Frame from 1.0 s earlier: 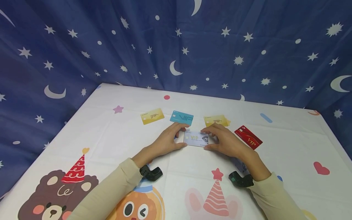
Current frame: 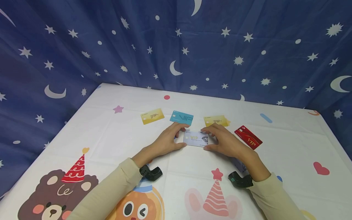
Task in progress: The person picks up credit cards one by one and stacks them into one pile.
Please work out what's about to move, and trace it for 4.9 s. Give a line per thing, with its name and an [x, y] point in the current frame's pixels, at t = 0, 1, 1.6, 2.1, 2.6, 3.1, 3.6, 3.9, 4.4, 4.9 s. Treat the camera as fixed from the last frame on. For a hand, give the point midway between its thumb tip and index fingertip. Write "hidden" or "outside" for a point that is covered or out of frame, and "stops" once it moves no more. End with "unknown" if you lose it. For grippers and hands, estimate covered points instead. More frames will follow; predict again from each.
left hand: [187, 135] [167, 122] [147, 117] [144, 116] [143, 117] [143, 117] [144, 118] [144, 118] stops
right hand: [202, 140] [190, 126] [164, 121] [155, 120] [154, 120] [155, 118] [157, 117] [156, 117] [158, 115] [162, 113]

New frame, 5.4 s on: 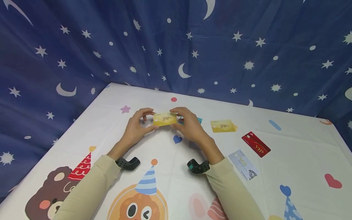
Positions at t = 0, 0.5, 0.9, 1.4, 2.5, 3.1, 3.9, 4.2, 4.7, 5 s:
yellow VIP card: [165, 119] [171, 121] [182, 126] [196, 132] [204, 142] stops
left hand: [154, 119] [161, 121] [172, 124] [185, 129] [195, 138] [194, 139] [194, 139] [194, 139] [189, 125] [185, 117]
right hand: [170, 118] [178, 120] [190, 125] [203, 133] [209, 143] [208, 145] [208, 146] [208, 146] [206, 130] [201, 123]

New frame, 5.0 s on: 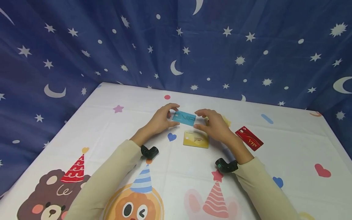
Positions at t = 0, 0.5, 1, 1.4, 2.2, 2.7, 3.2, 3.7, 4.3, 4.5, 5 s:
teal VIP card: [184, 119] [184, 118] [185, 118] [184, 118] [185, 118] [188, 116] [191, 118] [195, 124] [198, 133] [198, 135] [197, 137]
left hand: [179, 115] [178, 112] [178, 112] [178, 112] [179, 113] [181, 113] [182, 117] [187, 122] [189, 131] [190, 133] [190, 136]
right hand: [194, 120] [191, 119] [190, 119] [190, 119] [191, 119] [193, 118] [197, 119] [202, 124] [204, 133] [205, 135] [202, 138]

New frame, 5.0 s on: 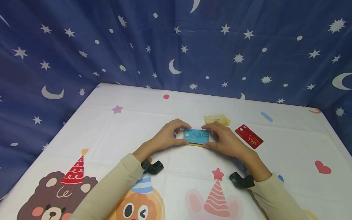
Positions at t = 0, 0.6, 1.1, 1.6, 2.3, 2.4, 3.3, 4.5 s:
left hand: [189, 135] [189, 137] [189, 138] [189, 137] [189, 137] [189, 137] [195, 128] [212, 119]
right hand: [202, 138] [201, 141] [201, 141] [202, 141] [202, 141] [202, 141] [217, 125] [222, 119]

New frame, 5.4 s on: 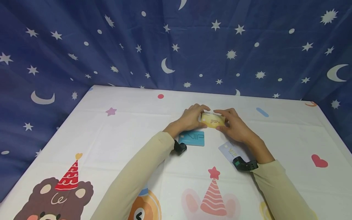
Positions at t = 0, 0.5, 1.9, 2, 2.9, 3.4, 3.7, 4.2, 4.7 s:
yellow VIP card: [213, 120] [213, 120] [196, 133] [195, 135] [191, 137] stops
left hand: [208, 118] [207, 117] [186, 129] [185, 131] [183, 133] stops
right hand: [215, 120] [216, 120] [202, 133] [200, 135] [197, 139] [196, 140] [196, 140] [197, 140] [199, 138]

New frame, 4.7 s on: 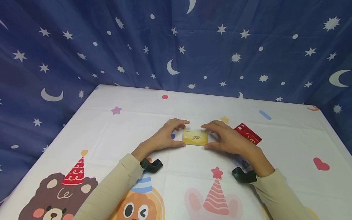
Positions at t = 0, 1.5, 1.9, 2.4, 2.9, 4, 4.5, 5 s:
silver VIP card: [239, 161] [238, 156] [238, 156] [238, 156] [240, 158] [235, 149] [217, 141] [204, 138]
left hand: [187, 134] [233, 153] [232, 152] [233, 153] [235, 154] [225, 144] [206, 137] [194, 134]
right hand: [203, 138] [238, 156] [238, 157] [239, 157] [242, 159] [242, 151] [227, 143] [213, 140]

